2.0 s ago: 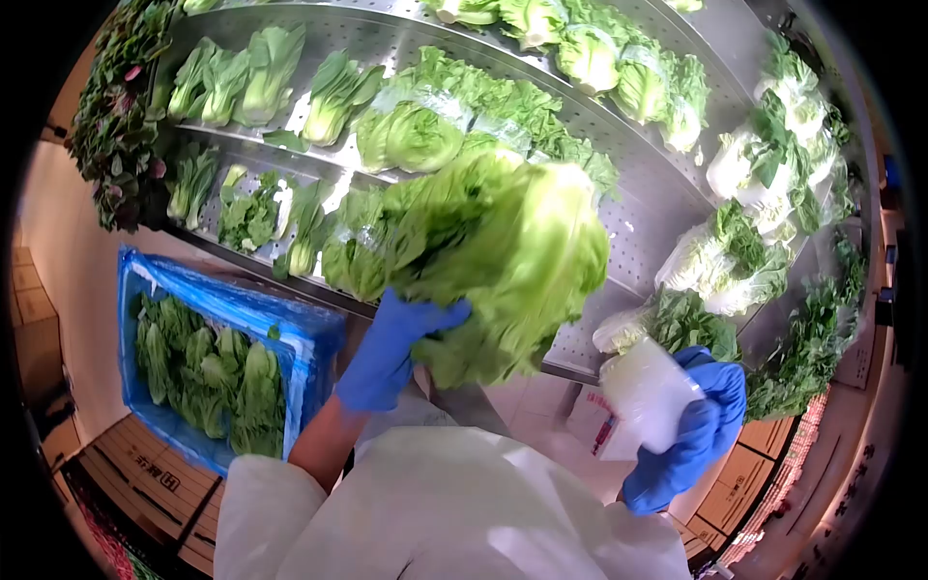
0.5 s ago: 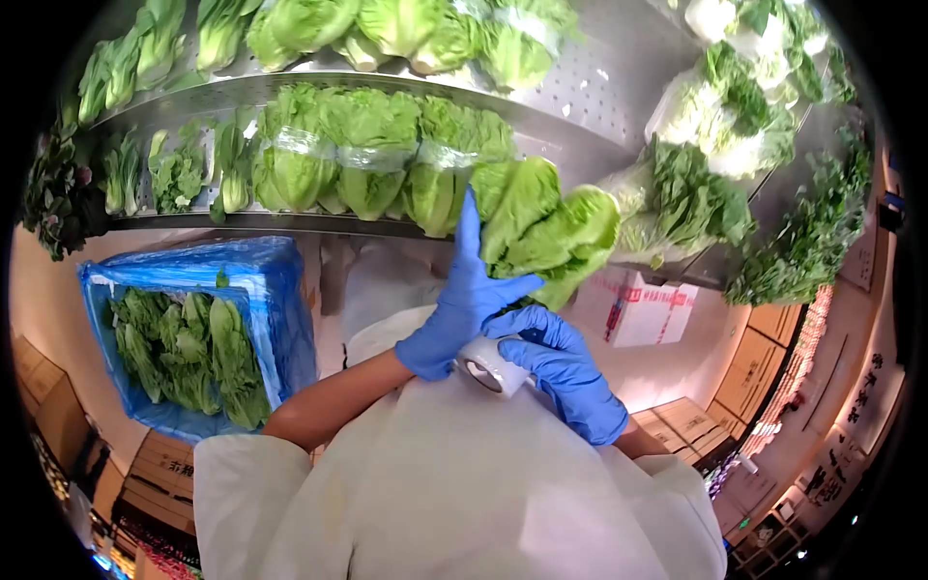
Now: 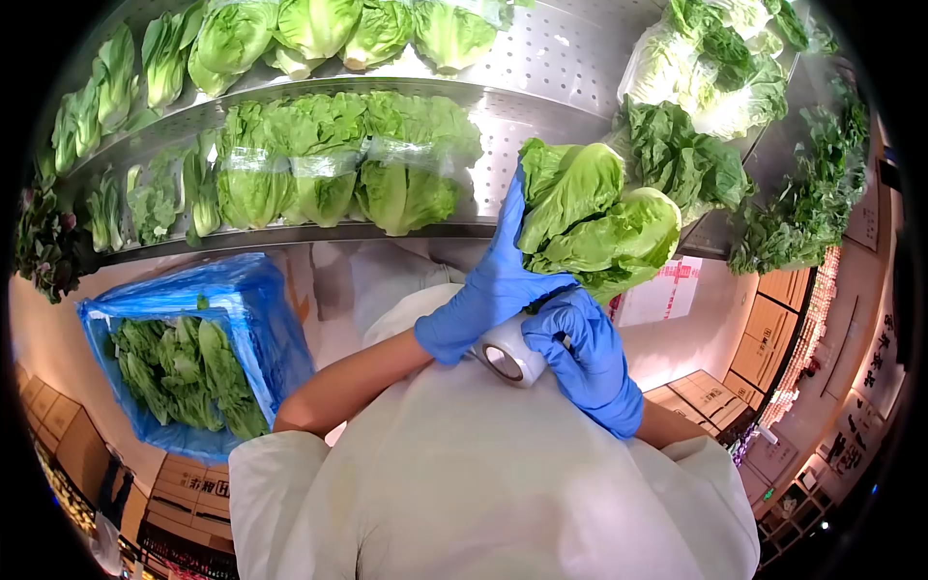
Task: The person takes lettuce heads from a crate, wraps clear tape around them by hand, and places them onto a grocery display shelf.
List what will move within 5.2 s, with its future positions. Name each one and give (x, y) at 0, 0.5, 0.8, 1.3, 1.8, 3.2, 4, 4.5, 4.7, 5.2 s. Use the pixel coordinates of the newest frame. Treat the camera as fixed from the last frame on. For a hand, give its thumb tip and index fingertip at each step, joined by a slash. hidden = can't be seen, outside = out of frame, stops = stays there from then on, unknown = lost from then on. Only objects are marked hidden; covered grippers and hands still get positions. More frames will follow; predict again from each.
bunch of green lettuce heads: (594, 220) (587, 214) (592, 223) (583, 218) (579, 210) (442, 175) (432, 188) (508, 240) (503, 227) (485, 171)
roll of clear tape: (510, 355) (491, 365) (492, 372) (478, 378) (472, 375) (470, 247) (444, 321) (473, 382) (475, 369) (490, 267)
left hand: (576, 281)/(517, 176) (534, 224)/(514, 158) (511, 194)/(542, 171) (491, 189)/(553, 176) (490, 194)/(545, 171) (428, 234)/(360, 173) (442, 250)/(355, 192) (508, 301)/(430, 215) (505, 287)/(420, 201) (486, 225)/(407, 154)
right hand: (534, 340)/(534, 332) (547, 337)/(512, 324) (530, 342)/(512, 331) (513, 342)/(509, 317) (516, 340)/(510, 324) (491, 291)/(521, 194) (442, 341)/(450, 267) (481, 376)/(480, 346) (492, 367)/(493, 351) (473, 247)/(485, 235)

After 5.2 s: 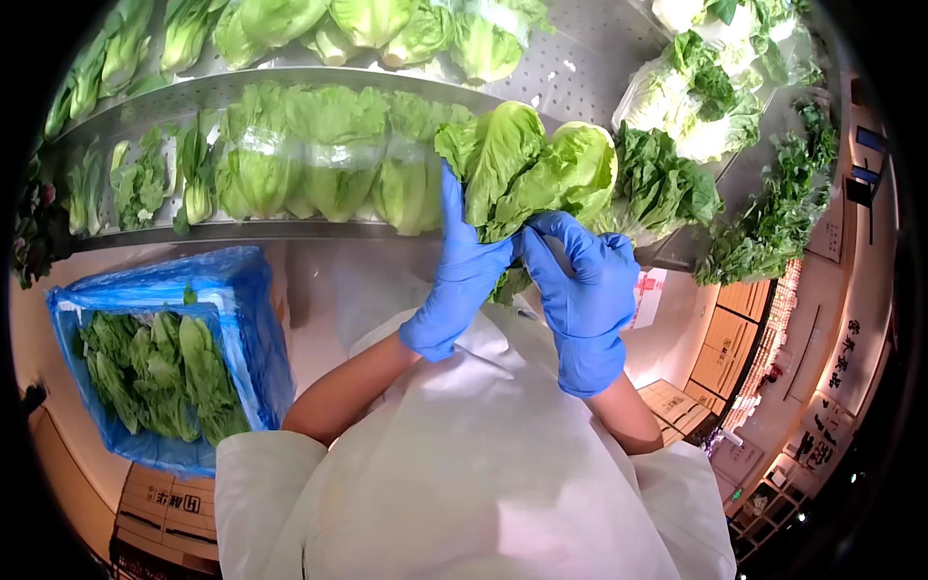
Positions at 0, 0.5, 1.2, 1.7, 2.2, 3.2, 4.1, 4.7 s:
bunch of green lettuce heads: (528, 177) (598, 82) (617, 58) (615, 73) (589, 73) (599, 67) (607, 67) (607, 221)
roll of clear tape: (548, 258) (666, 171) (652, 124) (649, 89) (614, 88) (600, 96) (661, 135) hidden
left hand: (532, 224)/(457, 153) (614, 108)/(543, 58) (653, 126)/(643, 100) (612, 55)/(601, 49) (589, 55)/(548, 45) (618, 70)/(563, 35) (606, 37)/(556, 27) (614, 192)/(592, 163)
right hand: (533, 240)/(545, 230) (678, 145)/(674, 142) (646, 115)/(641, 109) (651, 69)/(648, 81) (613, 71)/(615, 82) (592, 70)/(579, 80) (664, 138)/(645, 119) (642, 242)/(605, 226)

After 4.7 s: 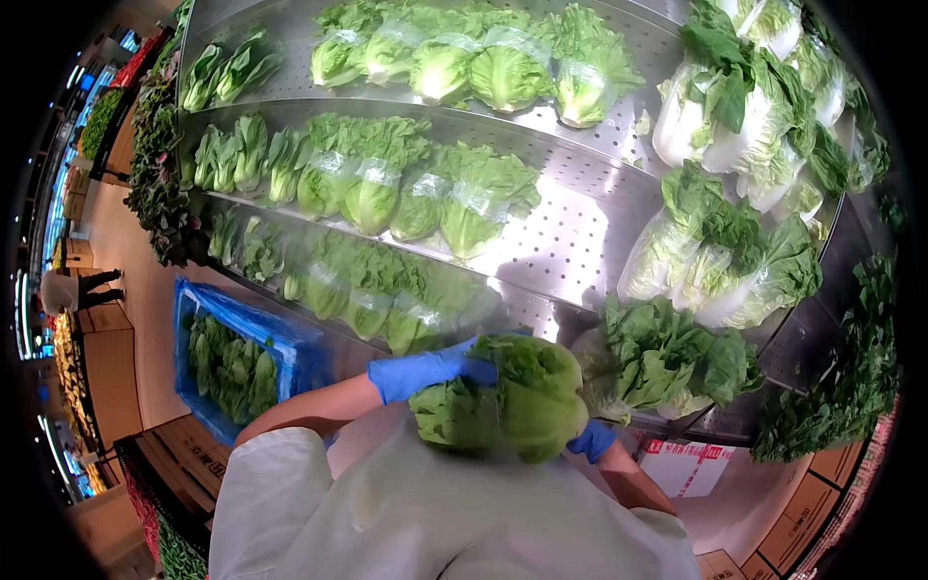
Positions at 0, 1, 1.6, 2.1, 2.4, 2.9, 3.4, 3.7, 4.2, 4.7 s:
bunch of green lettuce heads: (500, 397) (441, 422) (407, 308) (428, 360) (449, 410) (455, 406) (428, 312) (421, 311) (455, 449) (420, 373)
roll of clear tape: hidden (472, 309) (435, 406) (442, 373) (448, 347) (461, 293) (426, 392) (467, 404) (485, 337) (442, 370)
left hand: (508, 374)/(522, 341) (447, 421)/(432, 337) (377, 290)/(385, 269) (404, 339)/(421, 294) (441, 419)/(457, 340) (441, 411)/(457, 333) (406, 299)/(414, 246) (376, 293)/(389, 239) (434, 452)/(465, 384) (441, 352)/(445, 296)
right hand: (523, 424)/(503, 401) (478, 348)/(482, 314) (429, 431)/(424, 403) (471, 419)/(466, 373) (481, 371)/(465, 332) (479, 337)/(445, 292) (398, 444)/(405, 387) (442, 441)/(453, 384) (497, 381)/(481, 347) (437, 435)/(422, 368)

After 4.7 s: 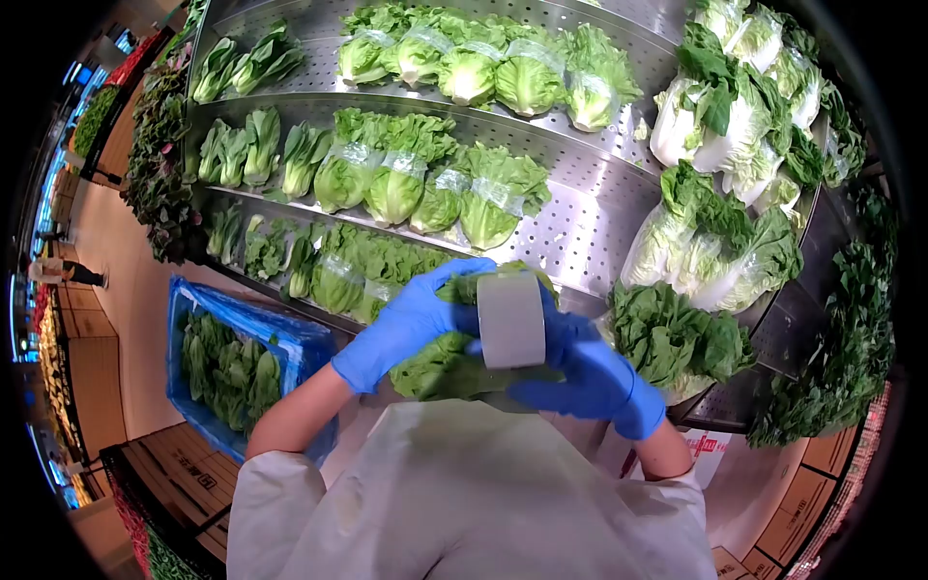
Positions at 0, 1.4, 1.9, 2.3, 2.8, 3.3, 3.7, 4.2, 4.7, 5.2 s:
bunch of green lettuce heads: (467, 341) (478, 306) (490, 278) (490, 303) (465, 332) (455, 328) (444, 212) outside outside outside
roll of clear tape: (510, 319) (533, 338) (549, 322) (549, 341) (564, 347) (516, 305) (546, 315) (602, 320) (596, 319) (611, 305)
left hand: (491, 316)/(487, 270) (472, 294)/(469, 250) (447, 253)/(469, 243) (444, 287)/(457, 275) (467, 312)/(484, 297) (452, 300)/(482, 296) (380, 190)/(437, 181) outside outside (649, 8)/(683, 6)
right hand: (506, 384)/(490, 319) (528, 388)/(517, 321) (543, 353)/(546, 311) (535, 382)/(545, 327) (549, 361)/(560, 331) (536, 312)/(541, 307) (547, 308)/(543, 307) (608, 309)/(605, 316) (607, 300)/(604, 302) (624, 281)/(616, 284)

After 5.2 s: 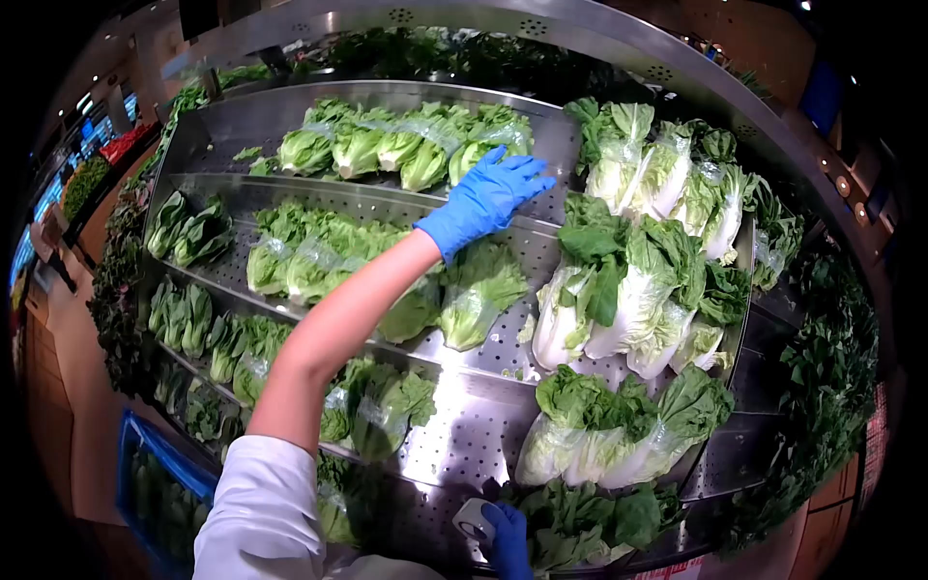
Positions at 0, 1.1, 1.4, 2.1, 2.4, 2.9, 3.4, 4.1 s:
roll of clear tape: (476, 522) (246, 555) (212, 553) (187, 543) (209, 544) (218, 547) (199, 537) (198, 532)
ruffled green lettuce head: hidden (201, 530) (203, 530) (173, 557) (185, 541) (216, 533) stops
left hand: (515, 197)/(554, 182) (199, 519)/(186, 503) (209, 534)/(192, 512) (141, 544)/(143, 539) (139, 534)/(137, 527) (158, 531)/(150, 519) (182, 505)/(170, 493) (171, 499)/(165, 491)
right hand: (488, 501)/(484, 501) (242, 544)/(245, 545) (208, 542)/(214, 545) (180, 527)/(185, 530) (203, 527)/(206, 529) (211, 528)/(216, 532) (194, 520)/(197, 522) (193, 513)/(196, 517)

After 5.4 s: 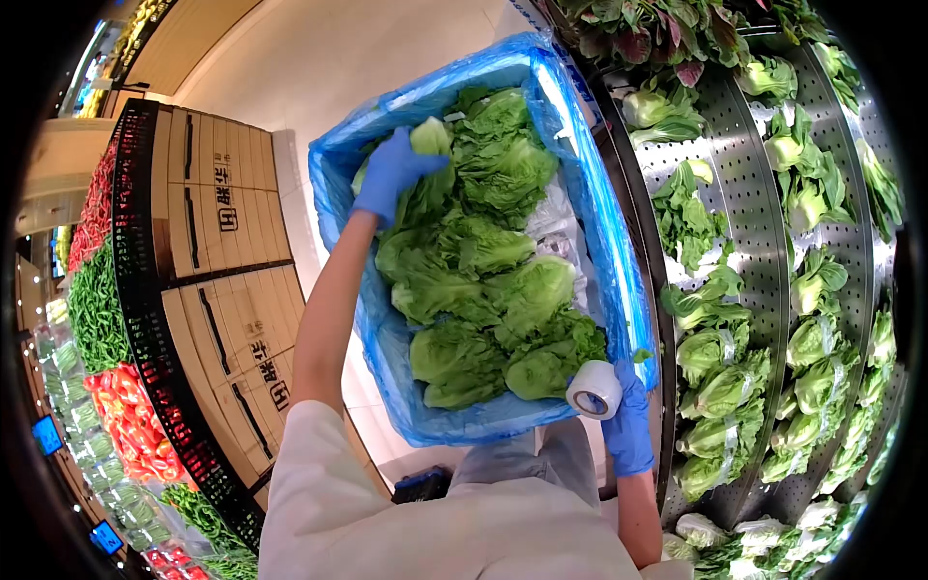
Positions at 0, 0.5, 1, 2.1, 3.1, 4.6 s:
roll of clear tape: (594, 391) (595, 389) (615, 397) (617, 444) (619, 448) (687, 532)
long romaine lettuce head: (423, 167) (437, 175) (426, 200) (591, 402) (588, 411) (699, 503)
broad romaine lettuce head: hidden (402, 186) (386, 235) (494, 381) (450, 372) (714, 479)
left hand: (445, 160)/(410, 137) (467, 171)/(450, 136) (354, 206)/(380, 192) (502, 324)/(533, 322) (424, 323)/(486, 306) (740, 451)/(737, 454)
right hand: (621, 368)/(608, 364) (625, 368)/(614, 364) (648, 376)/(631, 367) (610, 430)/(599, 371) (611, 436)/(610, 391) (705, 522)/(708, 505)

